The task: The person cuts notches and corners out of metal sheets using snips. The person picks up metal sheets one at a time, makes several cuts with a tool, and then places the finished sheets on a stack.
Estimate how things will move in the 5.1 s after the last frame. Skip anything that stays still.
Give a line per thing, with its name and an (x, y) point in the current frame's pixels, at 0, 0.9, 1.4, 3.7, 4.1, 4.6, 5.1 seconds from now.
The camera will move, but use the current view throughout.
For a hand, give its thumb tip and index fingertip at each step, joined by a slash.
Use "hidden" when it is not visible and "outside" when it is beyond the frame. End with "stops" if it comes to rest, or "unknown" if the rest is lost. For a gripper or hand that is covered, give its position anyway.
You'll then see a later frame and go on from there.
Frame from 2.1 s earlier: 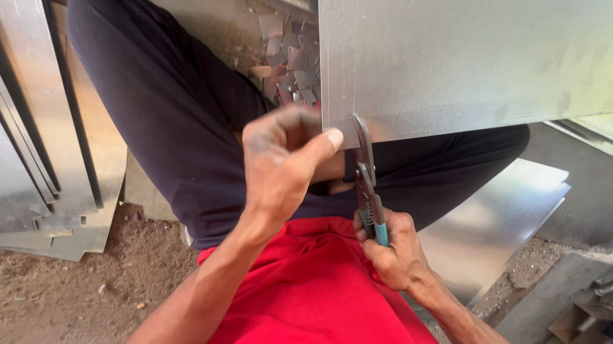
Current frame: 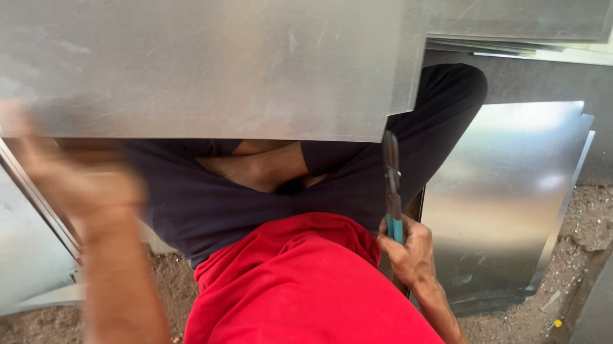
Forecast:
tin snips with teal handles: (393, 189) (301, 177) (318, 183) (345, 187) (272, 164) (277, 159) (352, 184)
large galvanized metal sheet: (211, 67) (313, 61) (336, 63) (328, 21) (271, 32) (244, 32) (231, 44)
left hand: (66, 108)/(99, 92) (239, 133)/(246, 128) (241, 59)/(246, 103) (300, 88)/(295, 78) (197, 119)/(201, 108) (173, 87)/(187, 97) (250, 88)/(266, 118)
right hand: (383, 235)/(381, 233) (304, 244)/(288, 209) (325, 239)/(319, 234) (342, 245)/(332, 234) (280, 234)/(260, 191) (284, 217)/(278, 211) (358, 234)/(341, 212)

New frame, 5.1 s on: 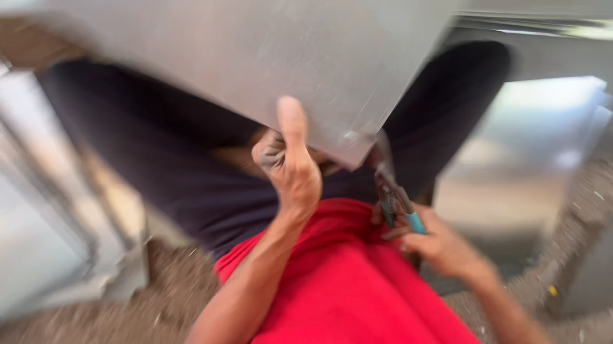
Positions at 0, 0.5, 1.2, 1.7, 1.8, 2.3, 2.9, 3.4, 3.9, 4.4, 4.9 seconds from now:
tin snips with teal handles: (391, 191) (405, 171) (414, 173) (415, 189) (408, 190) (338, 174) (342, 171) (428, 188) (418, 166) (424, 157) (399, 219)
large galvanized metal sheet: (278, 57) (281, 78) (265, 82) (252, 63) (262, 69) (391, 61) (391, 60) (291, 48) (299, 73) (300, 64) (241, 38)
left hand: (298, 103)/(312, 132) (402, 116)/(399, 106) (391, 114)/(382, 108) (126, 99)/(159, 85) (75, 114)/(115, 88) (288, 128)/(291, 121) (282, 79)/(281, 105) (385, 104)/(384, 109) (419, 108)/(417, 101) (423, 109)/(420, 102) (429, 142)/(419, 140)
right hand: (401, 243)/(378, 218) (386, 231)/(373, 183) (423, 211)/(426, 204) (403, 232)/(397, 228) (399, 235)/(389, 231) (352, 247)/(326, 204) (355, 220)/(350, 222) (407, 242)/(386, 207) (397, 224)/(384, 177) (403, 202)/(409, 186) (426, 217)/(433, 199)

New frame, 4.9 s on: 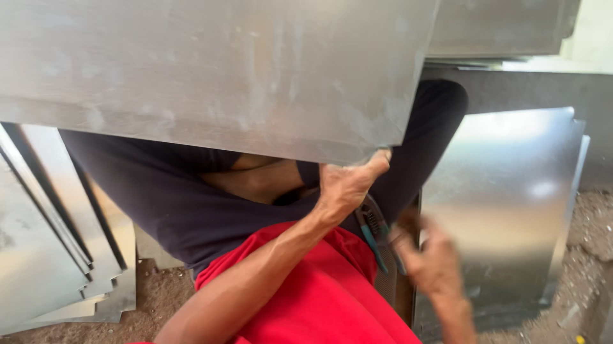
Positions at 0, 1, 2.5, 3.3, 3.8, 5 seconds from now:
tin snips with teal handles: (374, 229) (374, 229) (306, 201) (297, 182) (331, 200) (385, 173)
large galvanized metal sheet: (216, 69) outside (32, 248) stops
large galvanized metal sheet: (498, 24) (498, 24) (343, 22) (336, 60) (288, 82) (231, 84)
left hand: (388, 152)/(380, 152) outside (213, 143)/(217, 130) (208, 149)/(218, 147) (216, 105)/(238, 137) (363, 105)/(358, 101)
right hand: (399, 226)/(407, 210) outside (324, 259)/(302, 231) (314, 232)/(305, 227) (360, 247)/(339, 232) (395, 214)/(393, 214)

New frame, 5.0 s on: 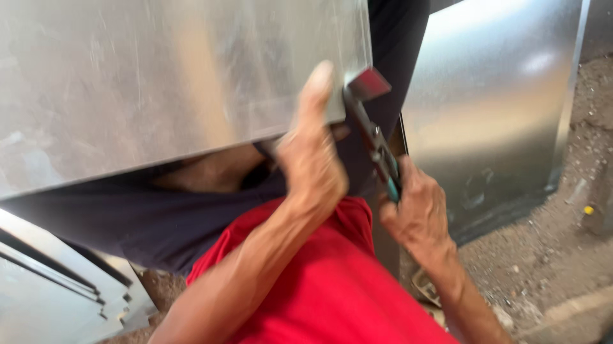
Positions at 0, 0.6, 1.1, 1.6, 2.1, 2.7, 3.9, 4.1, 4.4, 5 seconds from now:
tin snips with teal handles: (376, 148) (388, 178) (378, 180) (328, 170) (340, 169) (394, 173) (426, 164) (393, 158) (379, 160) (239, 182)
large galvanized metal sheet: (177, 81) (169, 108) (234, 96) (177, 121) (179, 124) (212, 70) (178, 85) (163, 83) (142, 77) outside
left hand: (330, 84)/(326, 76) (56, 167)/(76, 158) (227, 147)/(235, 139) (228, 153)/(239, 144) (207, 105)/(221, 140) (357, 99)/(364, 93) (387, 114)/(391, 103) (92, 158)/(116, 126) (191, 106)/(203, 98) (107, 184)/(118, 172)
right hand: (394, 192)/(393, 192) (396, 219)/(394, 210) (381, 239)/(371, 228) (336, 249)/(312, 207) (352, 229)/(342, 228) (373, 232)/(357, 191) (404, 211)/(403, 200) (393, 207)/(392, 201) (369, 214)/(360, 206) (259, 259)/(232, 215)

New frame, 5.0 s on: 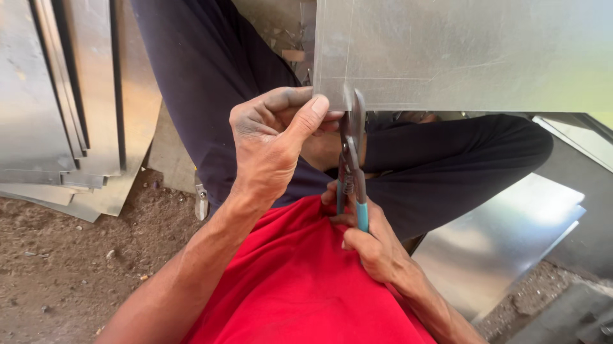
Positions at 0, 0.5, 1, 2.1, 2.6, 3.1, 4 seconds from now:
tin snips with teal handles: (351, 162) (353, 164) (395, 195) (449, 198) (472, 230) (440, 218) (420, 181)
large galvanized metal sheet: (465, 55) (449, 63) (458, 77) (412, 71) (395, 58) (541, 97) (541, 94)
left hand: (321, 102)/(327, 96) (320, 99)/(325, 96) (351, 64)/(348, 107) (482, 157)/(475, 148) (507, 184)/(496, 174) (354, 93)/(360, 93) (419, 122)/(417, 122)
right hand: (352, 237)/(331, 186) (352, 226)/(342, 217) (408, 257)/(389, 240) (417, 235)/(417, 220) (438, 258)/(436, 251) (416, 258)/(405, 248) (408, 238)/(400, 229)

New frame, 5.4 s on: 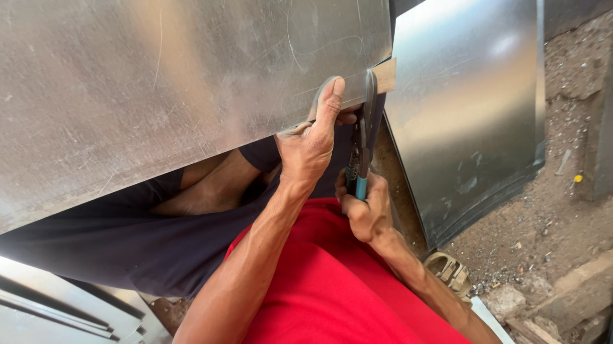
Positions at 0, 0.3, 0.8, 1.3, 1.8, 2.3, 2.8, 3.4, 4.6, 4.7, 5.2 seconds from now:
tin snips with teal handles: (363, 141) (373, 152) (334, 225) (334, 225) (334, 225) (334, 225) (334, 225) (334, 225) (207, 181) (194, 177) (205, 165)
large galvanized metal sheet: (182, 86) (152, 60) (38, 109) (207, 65) (457, 148) (485, 171) (500, 180) (497, 157) (392, 121) stops
left hand: (339, 92)/(339, 81) (308, 105)/(312, 110) (292, 169)/(278, 143) (124, 160)/(136, 168) (431, 166)/(420, 175) (423, 212)/(401, 219) (372, 196)/(371, 190) outside (84, 163)/(92, 153) stops
right hand: (351, 194)/(344, 186) (391, 185)/(393, 173) (366, 139)/(349, 132) (426, 166)/(428, 166) (450, 276)/(451, 272) (476, 233)/(487, 226) (413, 114)/(428, 87) (446, 58)/(454, 49) (255, 242)/(232, 207) (242, 242)/(218, 200) (249, 217)/(239, 209)

